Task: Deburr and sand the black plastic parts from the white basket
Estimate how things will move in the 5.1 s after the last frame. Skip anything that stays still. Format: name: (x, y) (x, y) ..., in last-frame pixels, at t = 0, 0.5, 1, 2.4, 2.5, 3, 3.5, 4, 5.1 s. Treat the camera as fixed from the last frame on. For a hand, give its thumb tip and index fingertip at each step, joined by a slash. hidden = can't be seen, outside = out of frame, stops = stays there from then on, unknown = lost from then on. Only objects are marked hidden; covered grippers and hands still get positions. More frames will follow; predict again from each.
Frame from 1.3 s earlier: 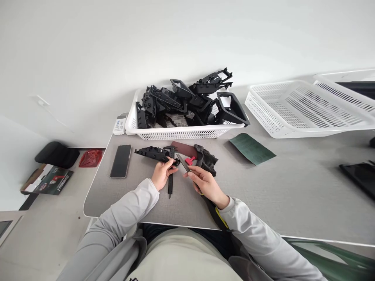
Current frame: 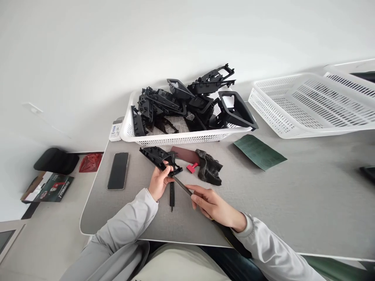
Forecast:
left hand: (171, 167)/(168, 164) (170, 166)/(165, 160) (171, 171)/(162, 159) (173, 171)/(161, 159) (173, 171)/(161, 161) (169, 165)/(164, 163) (173, 171)/(172, 169) (171, 172)/(177, 170) (174, 175)/(175, 173)
right hand: (190, 195)/(180, 187) (188, 195)/(180, 187) (192, 185)/(185, 179) (192, 186)/(185, 178) (192, 185)/(186, 178) (190, 187)/(184, 179) (192, 189)/(184, 179) (189, 195)/(181, 181) (199, 188)/(189, 175)

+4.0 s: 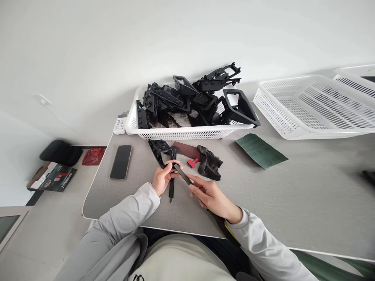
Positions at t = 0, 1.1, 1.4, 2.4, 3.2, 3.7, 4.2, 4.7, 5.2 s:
black plastic trim frame: (161, 153) (162, 154) (177, 161) (175, 157) stops
metal file with black and yellow handle: (208, 206) (211, 203) (213, 197) (213, 213) (215, 210) (213, 207) stops
left hand: (172, 163)/(178, 163) (175, 166)/(175, 166) (178, 180)/(183, 179) (178, 181)/(174, 170) (178, 181)/(175, 171) (178, 173)/(169, 172) (181, 180)/(171, 175) (177, 179)/(170, 174) (176, 173)/(170, 169)
right hand: (188, 186)/(181, 173) (198, 179)/(189, 168) (204, 175)/(195, 165) (195, 194)/(183, 184) (194, 193)/(181, 185) (194, 189)/(184, 180) (191, 190)/(181, 181) (191, 191)/(181, 182) (191, 188)/(183, 179)

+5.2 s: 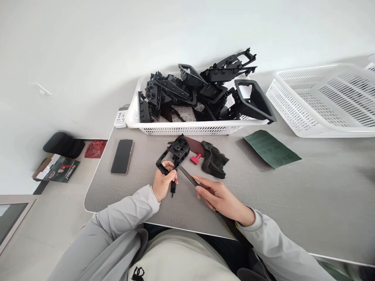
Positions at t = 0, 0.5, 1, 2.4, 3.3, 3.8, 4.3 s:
left hand: (178, 170)/(172, 166) (182, 175)/(178, 165) (179, 174)/(177, 164) (177, 164)/(173, 160) (178, 168)/(180, 165) (174, 164)/(175, 164) (172, 160)/(170, 162)

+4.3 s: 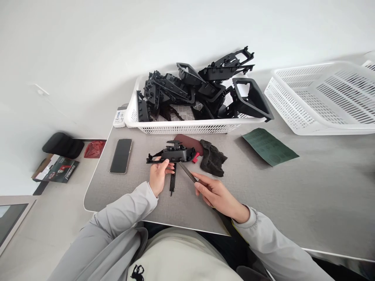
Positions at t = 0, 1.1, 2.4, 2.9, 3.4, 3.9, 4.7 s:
black plastic trim frame: (172, 155) (169, 159) (169, 155) (161, 155) (162, 155) (161, 155) (159, 155)
metal file with black and yellow handle: (212, 203) (211, 202) (211, 203) (208, 198) (198, 194) (197, 194) (201, 198)
left hand: (170, 159)/(169, 161) (172, 164)/(178, 169) (174, 158)/(170, 157) (169, 155)/(165, 157) stops
right hand: (193, 182)/(186, 173) (192, 186)/(185, 172) (193, 177)/(185, 168) (191, 180)/(183, 171) (185, 177)/(177, 164) (184, 177)/(177, 164) (187, 177)/(181, 162)

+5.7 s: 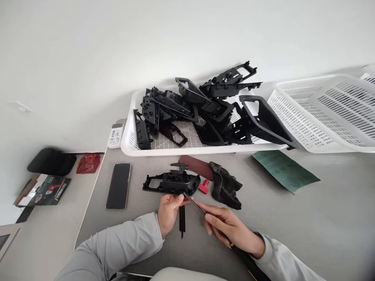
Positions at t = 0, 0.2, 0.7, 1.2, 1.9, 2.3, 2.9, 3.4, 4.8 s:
left hand: (184, 194)/(188, 192) (183, 193)/(187, 191) (179, 189)/(179, 188) (183, 191)/(182, 190) (182, 191)/(184, 193) (182, 191)/(183, 193) (182, 190)/(178, 188) (182, 190)/(175, 186) (178, 187)/(170, 188)
right hand: (205, 214)/(190, 201) (207, 215)/(191, 204) (212, 209)/(197, 197) (209, 217)/(193, 203) (206, 219)/(192, 203) (206, 218)/(192, 202) (204, 211)/(190, 198) (203, 212)/(189, 193) (201, 210)/(191, 195)

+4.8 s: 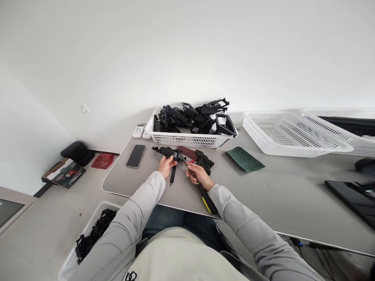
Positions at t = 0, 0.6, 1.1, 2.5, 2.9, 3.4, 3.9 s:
metal file with black and yellow handle: (197, 183) (201, 182) (209, 186) (207, 178) stops
left hand: (175, 153)/(170, 157) (177, 158)/(172, 156) (175, 159)/(173, 158) (180, 161)/(178, 161) (180, 161)/(177, 161) (178, 158)/(175, 158) (174, 160)/(174, 154)
right hand: (186, 165)/(183, 163) (187, 166)/(188, 166) (196, 171)/(195, 169) (183, 162)/(186, 165) (185, 161)/(187, 163) (186, 154)/(187, 159) (184, 157)/(179, 152)

